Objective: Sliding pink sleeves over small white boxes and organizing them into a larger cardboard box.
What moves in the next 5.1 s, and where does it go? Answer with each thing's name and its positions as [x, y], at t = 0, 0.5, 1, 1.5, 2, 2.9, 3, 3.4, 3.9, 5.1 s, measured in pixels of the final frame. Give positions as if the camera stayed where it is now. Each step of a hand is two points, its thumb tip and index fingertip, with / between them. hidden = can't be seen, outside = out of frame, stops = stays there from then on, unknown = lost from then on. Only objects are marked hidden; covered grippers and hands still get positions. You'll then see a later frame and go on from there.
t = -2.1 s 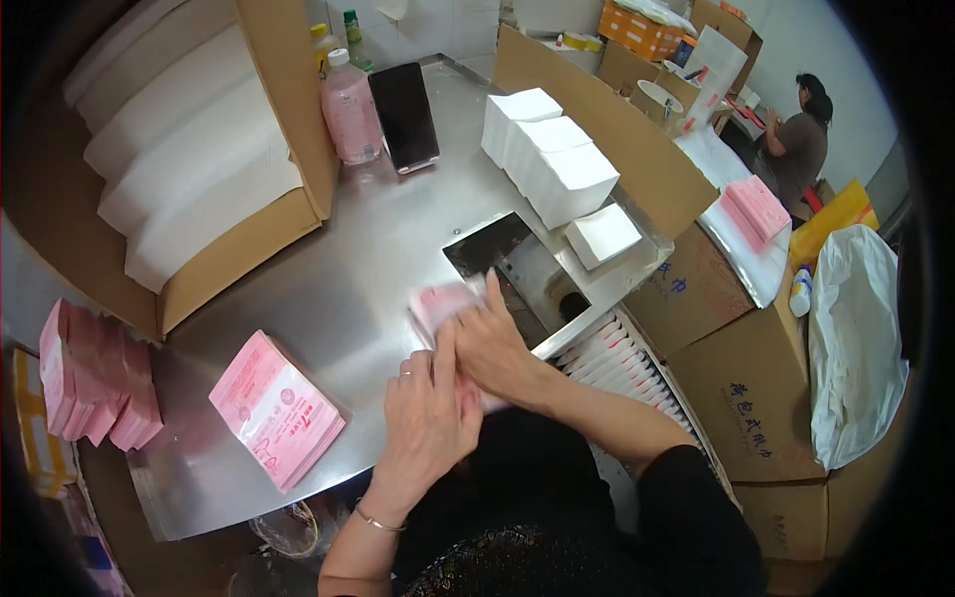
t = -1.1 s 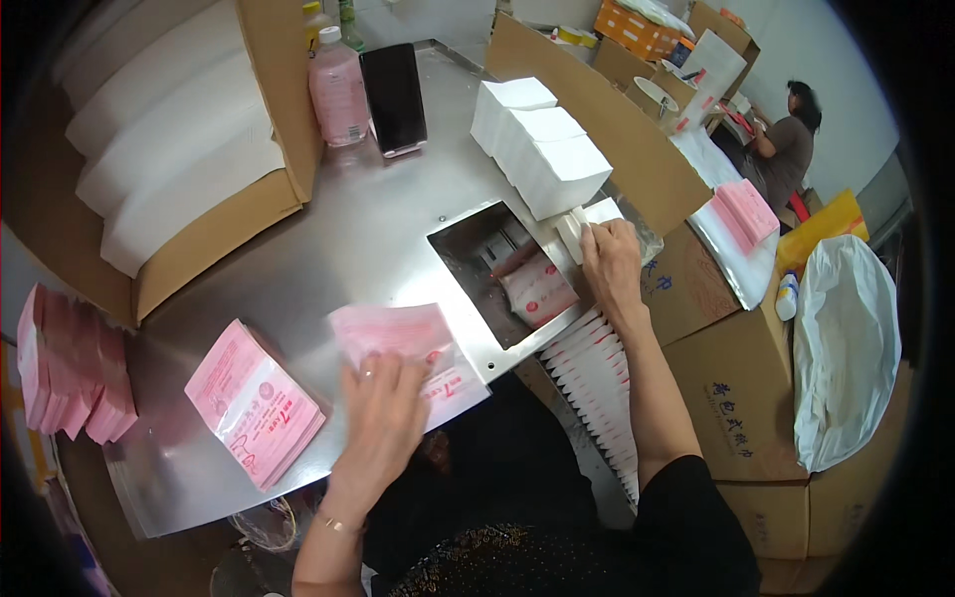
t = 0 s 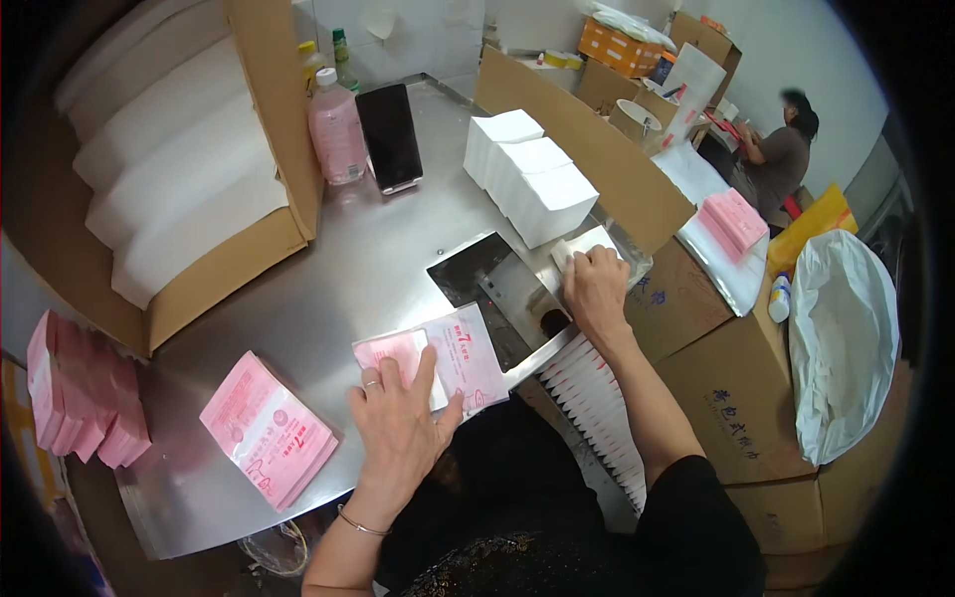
pink printed sleeve: [433, 363] [457, 374] [453, 367] [511, 293] [537, 314] hidden hidden hidden hidden hidden
pink printed sleeve: [269, 428] [269, 428] [269, 428] [266, 418] [430, 379] [424, 361] [423, 360] [434, 366] [429, 314] hidden
pink printed sleeve: hidden hidden hidden hidden [270, 429] [270, 429] [270, 429] [270, 429] [270, 429] [407, 375]
folded white tissues: hidden hidden [586, 255] [586, 255] [582, 252] [405, 358] [406, 358] hidden hidden hidden
folded white tissues: hidden hidden hidden hidden hidden [583, 257] [584, 257] [560, 274] hidden hidden
left hand: [451, 398]/[420, 357] [470, 400]/[435, 379] [452, 417]/[440, 353] [298, 471]/[291, 454] [413, 425]/[418, 400] [449, 397]/[423, 354] [452, 392]/[422, 350] [446, 404]/[421, 380] [436, 414]/[419, 348] [414, 403]/[411, 395]
right hand: [570, 263]/[576, 262] [580, 260]/[579, 249] [452, 392]/[439, 368] [535, 287]/[537, 273] [585, 266]/[581, 246] [565, 278]/[577, 278] [562, 280]/[576, 281] [552, 304]/[551, 281] [433, 328]/[430, 317] [570, 229]/[573, 223]

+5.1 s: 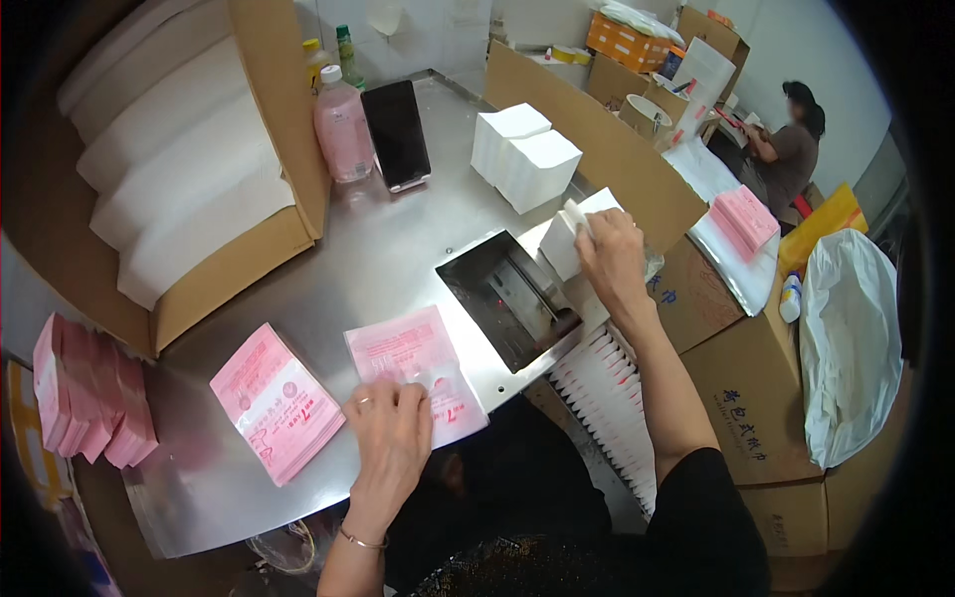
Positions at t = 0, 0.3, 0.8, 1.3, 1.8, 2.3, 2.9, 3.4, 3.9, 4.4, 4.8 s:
pink printed sleeve: [416, 376] [442, 362] [444, 366] [465, 373] [464, 379] [490, 296] [538, 305] hidden hidden hidden hidden
pink printed sleeve: [276, 403] [276, 403] [276, 403] [276, 403] [276, 403] [276, 403] [292, 393] [436, 361] [433, 362] [456, 375] [472, 319]
folded white tissues: [592, 212] [451, 416] [423, 354] hidden hidden hidden hidden hidden hidden hidden hidden
folded white tissues: hidden [597, 224] [589, 217] [597, 217] [517, 285] hidden hidden hidden hidden hidden hidden
folded white tissues: hidden hidden hidden hidden [592, 226] [592, 226] [594, 217] [445, 378] [410, 365] hidden hidden
folded white tissues: hidden hidden hidden hidden hidden hidden hidden [596, 229] [594, 226] [466, 354] hidden
left hand: [423, 404]/[420, 397] [447, 426]/[430, 374] [452, 403]/[431, 358] [475, 404]/[449, 376] [456, 414]/[444, 376] [420, 445]/[430, 408] [293, 426]/[290, 406] [456, 418]/[428, 358] [454, 394]/[428, 354] [444, 416]/[434, 371] [430, 432]/[433, 384]
right hand: [581, 231]/[585, 225] [467, 421]/[448, 403] [568, 250]/[577, 234] [587, 238]/[589, 240] [540, 317]/[526, 291] [497, 312]/[497, 307] [581, 237]/[587, 239] [455, 409]/[442, 388] [573, 243]/[579, 242] [501, 375]/[477, 350] [476, 315]/[475, 302]

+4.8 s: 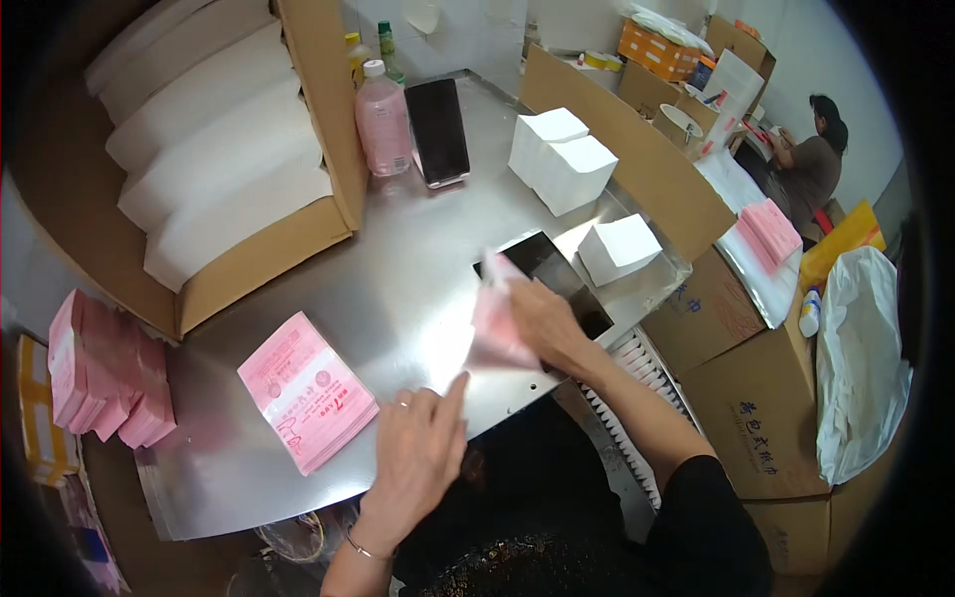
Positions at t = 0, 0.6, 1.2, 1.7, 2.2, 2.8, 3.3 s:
pink printed sleeve: [503, 312] [566, 296] hidden hidden hidden hidden hidden
pink printed sleeve: [307, 391] [304, 355] [497, 361] [445, 369] [481, 350] [475, 336] [556, 304]
folded white tissues: [628, 240] [623, 221] [567, 256] hidden hidden hidden hidden
left hand: [458, 422]/[465, 374] [332, 409]/[328, 392] [488, 405]/[487, 375] [440, 393]/[424, 345] [489, 394]/[454, 357] [488, 407]/[483, 338] [311, 430]/[301, 409]
right hand: [507, 308]/[506, 296] [607, 239]/[614, 243] [583, 294]/[576, 260] [477, 354]/[477, 338] [605, 248]/[608, 256] [479, 359]/[476, 342] [595, 271]/[597, 256]

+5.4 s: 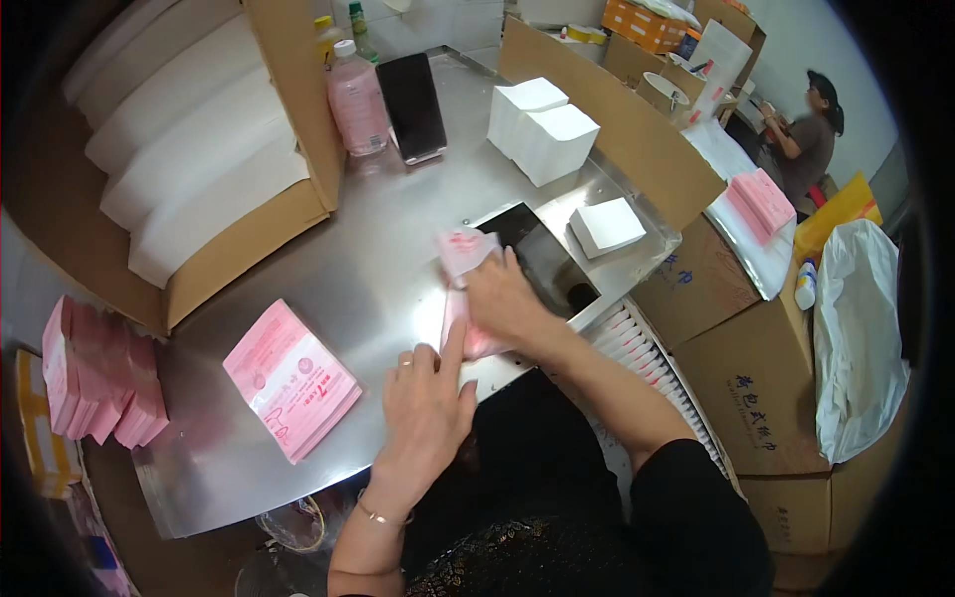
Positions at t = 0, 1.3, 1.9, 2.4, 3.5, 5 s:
pink printed sleeve: [293, 379] [449, 307] [439, 331] [473, 350] [554, 285] hidden
pink printed sleeve: hidden [290, 382] [290, 382] [290, 382] [306, 357] [447, 333]
folded white tissues: hidden [608, 224] [603, 219] [468, 345] hidden hidden
left hand: [461, 393]/[455, 331] [471, 378]/[436, 317] [469, 370]/[438, 324] [461, 395]/[446, 350] [323, 401]/[316, 384] [464, 367]/[435, 332]
right hand: [472, 306]/[468, 293] [455, 356]/[448, 334] [588, 238]/[593, 240] [500, 377]/[480, 351] [587, 236]/[596, 243] [606, 165]/[603, 164]

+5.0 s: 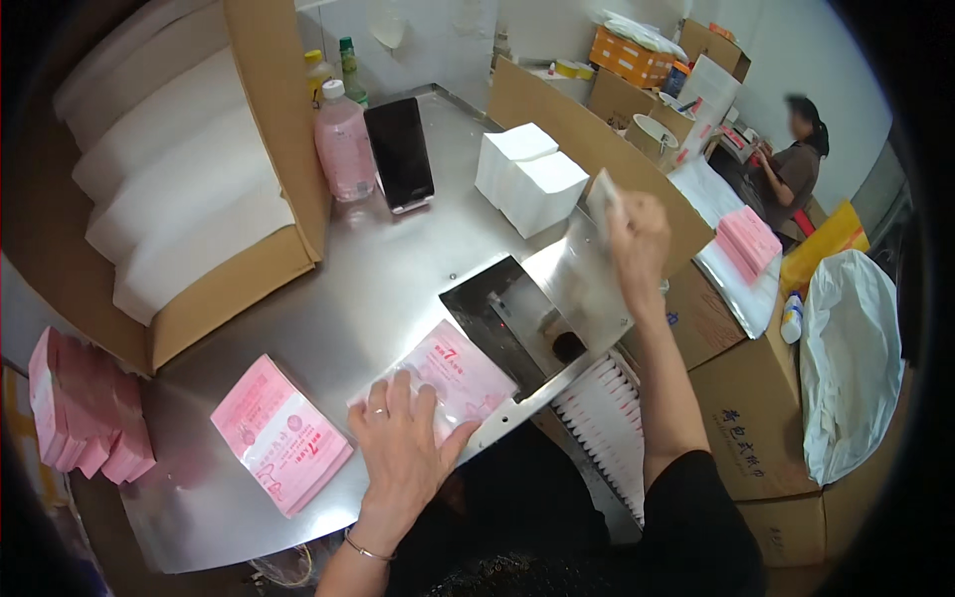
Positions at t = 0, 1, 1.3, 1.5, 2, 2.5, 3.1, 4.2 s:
pink printed sleeve: [440, 387] [458, 391] [438, 381] [430, 341] [438, 335] [492, 344] [554, 353] hidden
pink printed sleeve: [281, 433] [281, 433] [281, 433] [281, 433] [281, 433] [271, 430] [276, 423] [439, 394]
pair of white tissue stacks: [530, 178] [530, 178] [530, 178] [530, 178] [530, 178] [530, 178] [560, 243] [581, 247]
folded white tissues: [603, 201] [564, 173] [455, 423] hidden hidden hidden hidden hidden
left hand: [458, 421]/[429, 387] [456, 420]/[439, 390] [446, 441]/[426, 383] [453, 427]/[432, 363] [460, 430]/[457, 404] [278, 470]/[255, 443] [279, 458]/[276, 443] [454, 448]/[425, 396]
right hand: [603, 214]/[599, 212] [557, 199]/[554, 177] [466, 448]/[446, 424] [438, 365]/[427, 314] [444, 355]/[438, 339] [529, 218]/[527, 209] [551, 189]/[556, 200] [464, 438]/[446, 417]

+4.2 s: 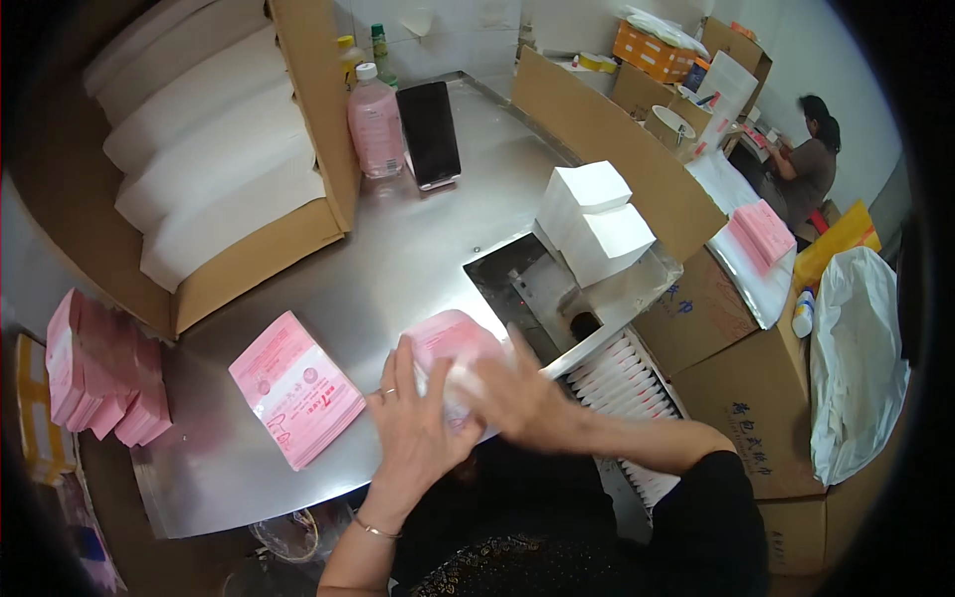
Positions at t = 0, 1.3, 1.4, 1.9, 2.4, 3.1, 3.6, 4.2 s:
pink printed sleeve: [455, 363] [477, 355] [478, 352] [542, 295] [564, 315] hidden hidden hidden
pink printed sleeve: [295, 390] [295, 390] [295, 390] [291, 382] [366, 357] [452, 373] [478, 370] [490, 318]
folded white tissues: [619, 230] [475, 402] hidden hidden hidden hidden hidden hidden
left hand: [467, 416]/[442, 362] [454, 399]/[450, 345] [476, 405]/[475, 339] [316, 428]/[311, 412] [372, 415]/[374, 397] [458, 404]/[450, 358] [469, 393]/[453, 367] [455, 412]/[449, 363]
right hand: [478, 406]/[461, 383] [501, 392]/[484, 370] [474, 372]/[467, 346] [565, 283]/[566, 263] [607, 246]/[606, 235] [546, 312]/[541, 288] [609, 252]/[606, 235] [487, 315]/[484, 302]

